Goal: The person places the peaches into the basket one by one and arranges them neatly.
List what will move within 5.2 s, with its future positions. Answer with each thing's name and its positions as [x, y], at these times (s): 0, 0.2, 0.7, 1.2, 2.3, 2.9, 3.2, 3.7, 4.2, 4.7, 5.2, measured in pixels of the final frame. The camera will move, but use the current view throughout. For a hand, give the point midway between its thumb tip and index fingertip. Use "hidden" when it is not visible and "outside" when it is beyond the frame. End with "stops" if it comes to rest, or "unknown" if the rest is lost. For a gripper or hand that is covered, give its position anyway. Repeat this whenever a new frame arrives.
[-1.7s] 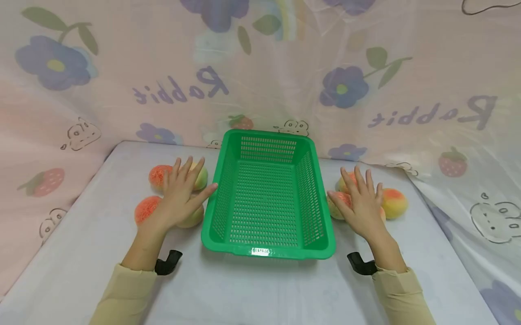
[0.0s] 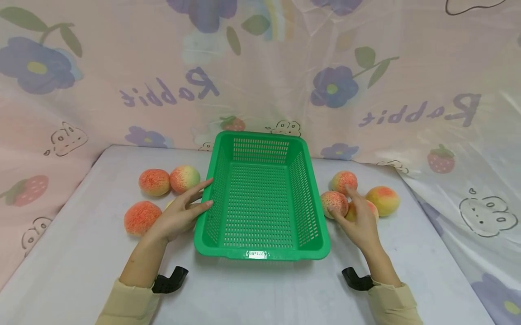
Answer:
red-speckled pale peach: [333, 205] [333, 205] [332, 204] [330, 205] [339, 184] [321, 169] [311, 155] [296, 146] [277, 151] [266, 152] [253, 156]
right hand: [341, 198] [338, 197] [338, 197] [335, 201] [341, 179] [321, 162] [313, 149] [297, 140] [277, 145] [265, 146] [252, 151]

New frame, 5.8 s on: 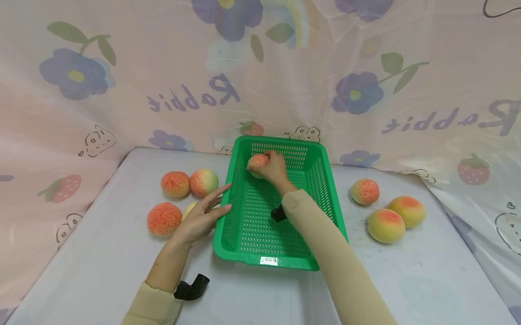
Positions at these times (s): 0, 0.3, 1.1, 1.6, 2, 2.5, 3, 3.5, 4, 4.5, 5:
right hand: [258, 160] [258, 161] [269, 153] [286, 151] [305, 159] [337, 162] [351, 166] [361, 170] [365, 171] [369, 176] [367, 182]

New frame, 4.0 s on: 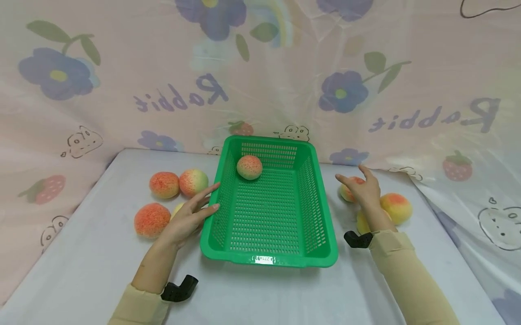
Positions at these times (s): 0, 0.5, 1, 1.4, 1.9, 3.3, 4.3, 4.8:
small red-speckled peach: [352, 190] [352, 190] [352, 189] [352, 185] [355, 177] [320, 150] [285, 155] [276, 164]
right hand: [353, 169] [358, 174] [356, 180] [355, 175] [357, 166] [321, 141] [285, 146] [275, 156]

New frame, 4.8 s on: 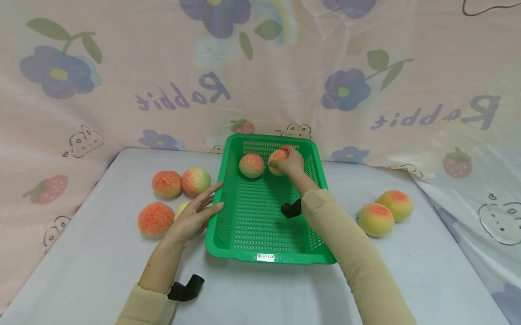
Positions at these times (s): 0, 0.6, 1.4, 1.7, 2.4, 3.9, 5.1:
right hand: [277, 154] [273, 160] [282, 152] [290, 148] [324, 149] [357, 180] [377, 200]

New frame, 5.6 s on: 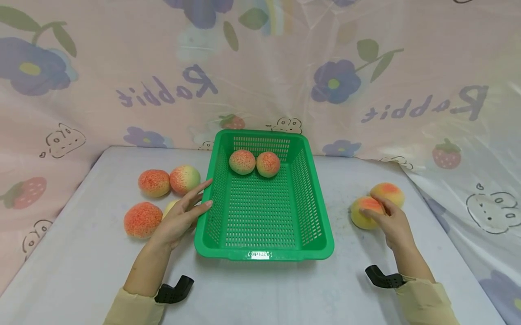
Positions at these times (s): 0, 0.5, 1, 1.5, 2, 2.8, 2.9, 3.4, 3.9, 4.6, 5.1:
yellow peach with red blush: [367, 213] [367, 213] [364, 209] [361, 196] [355, 182] [334, 166] [331, 164] [310, 159] [290, 159] [266, 168] [251, 174]
right hand: [371, 201] [367, 202] [365, 198] [362, 185] [357, 172] [335, 155] [331, 153] [309, 149] [287, 151] [262, 160] [247, 167]

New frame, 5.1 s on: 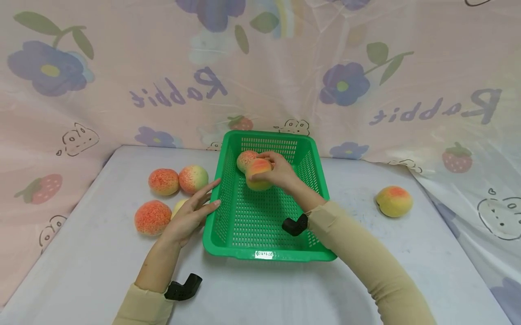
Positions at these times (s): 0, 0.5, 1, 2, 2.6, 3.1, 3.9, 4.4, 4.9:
yellow peach with red blush: [259, 174] [251, 181] [248, 184] stops
right hand: [255, 168] [246, 173] [243, 178] [252, 165] [278, 154] [299, 155] [338, 163] [361, 170] [382, 175]

